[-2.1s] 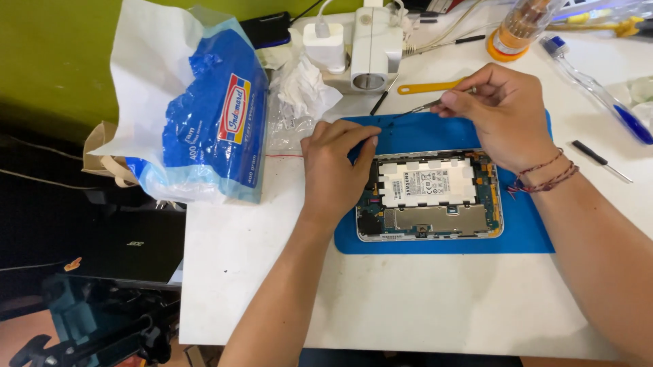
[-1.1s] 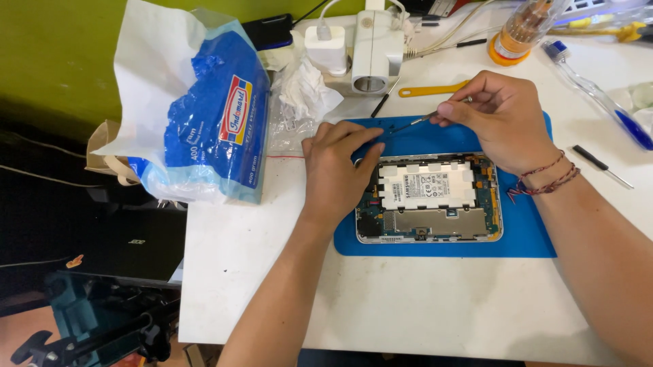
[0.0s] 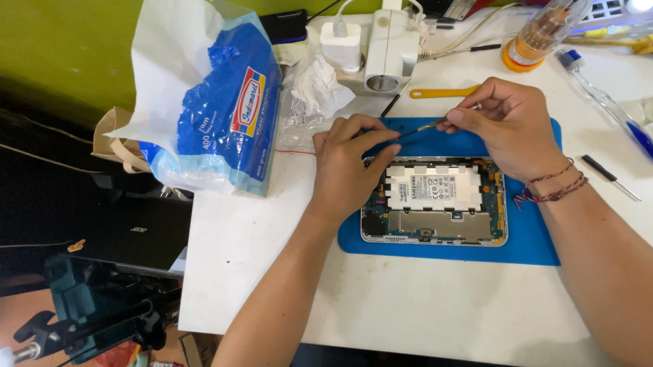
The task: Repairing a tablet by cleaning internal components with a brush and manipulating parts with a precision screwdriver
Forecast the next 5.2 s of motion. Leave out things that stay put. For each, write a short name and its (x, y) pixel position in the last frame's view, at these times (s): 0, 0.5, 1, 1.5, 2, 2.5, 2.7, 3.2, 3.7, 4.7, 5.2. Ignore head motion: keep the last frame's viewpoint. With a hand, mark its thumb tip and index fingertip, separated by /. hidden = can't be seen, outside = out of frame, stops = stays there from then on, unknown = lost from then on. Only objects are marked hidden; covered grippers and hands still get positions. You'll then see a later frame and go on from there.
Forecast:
right hand: (450, 114)/(456, 111) (450, 115)/(458, 112) (451, 117)/(458, 114) (449, 119)/(455, 116) (447, 121)/(454, 117) (448, 121)/(455, 117) (447, 120)/(455, 118) (447, 122)/(455, 119) (447, 122)/(456, 118) (446, 122)/(453, 120) (443, 126)/(451, 121)

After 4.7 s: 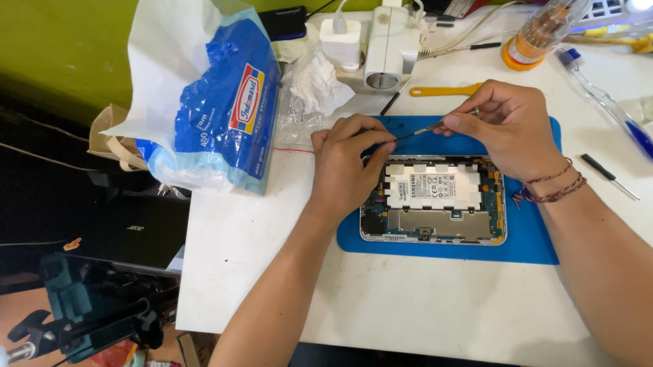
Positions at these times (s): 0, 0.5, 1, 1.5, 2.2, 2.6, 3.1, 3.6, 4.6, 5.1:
silver precision screwdriver: (437, 125) (435, 127) (451, 111) (490, 176) (422, 219) (420, 218) (417, 223) (414, 224) (414, 217) (418, 218)
left hand: (390, 143)/(395, 144) (389, 143)/(396, 145) (391, 154)/(391, 149) (405, 161)/(392, 155) (417, 182)/(399, 158) stops
right hand: (445, 121)/(453, 118) (442, 125)/(451, 120) (465, 105)/(482, 107) (517, 165)/(511, 121) (422, 215)/(424, 190) (421, 219)/(421, 198) (412, 227)/(411, 212) (406, 228)/(404, 212) (411, 224)/(410, 217) (409, 224)/(429, 214)

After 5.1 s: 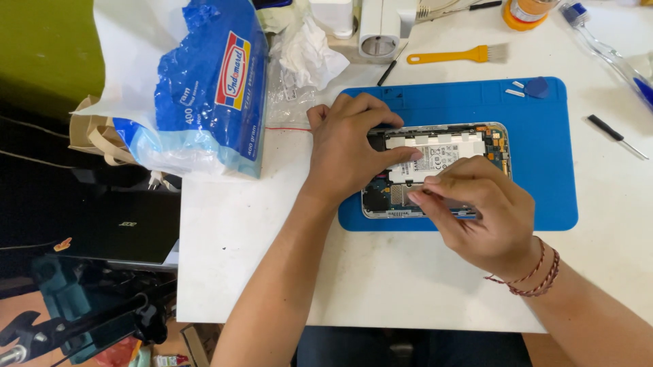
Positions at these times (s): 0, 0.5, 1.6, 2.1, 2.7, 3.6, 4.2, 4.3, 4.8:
silver precision screwdriver: (422, 191) (421, 190) (419, 192) (419, 195) (424, 192) (479, 104) (442, 106) (445, 112) (449, 104)
left hand: (419, 154)/(402, 129) (420, 153)/(401, 129) (419, 153)/(402, 129) (420, 153)/(401, 128) (420, 153)/(401, 129) (377, 115)/(380, 104) (375, 113)/(381, 108) stops
right hand: (413, 197)/(435, 184) (411, 202)/(431, 191) (407, 205)/(424, 190) (418, 204)/(419, 197) (409, 205)/(433, 193) (488, 102)/(516, 108) (443, 108)/(468, 107) (446, 110)/(471, 107) (450, 104)/(478, 105)

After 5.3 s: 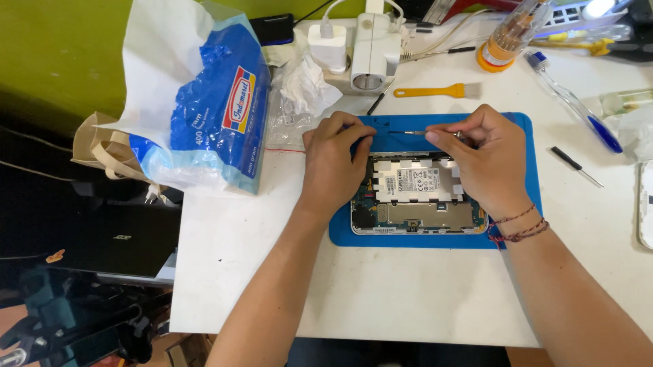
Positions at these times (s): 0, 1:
left hand: (366, 140)/(374, 133) (379, 142)/(377, 130)

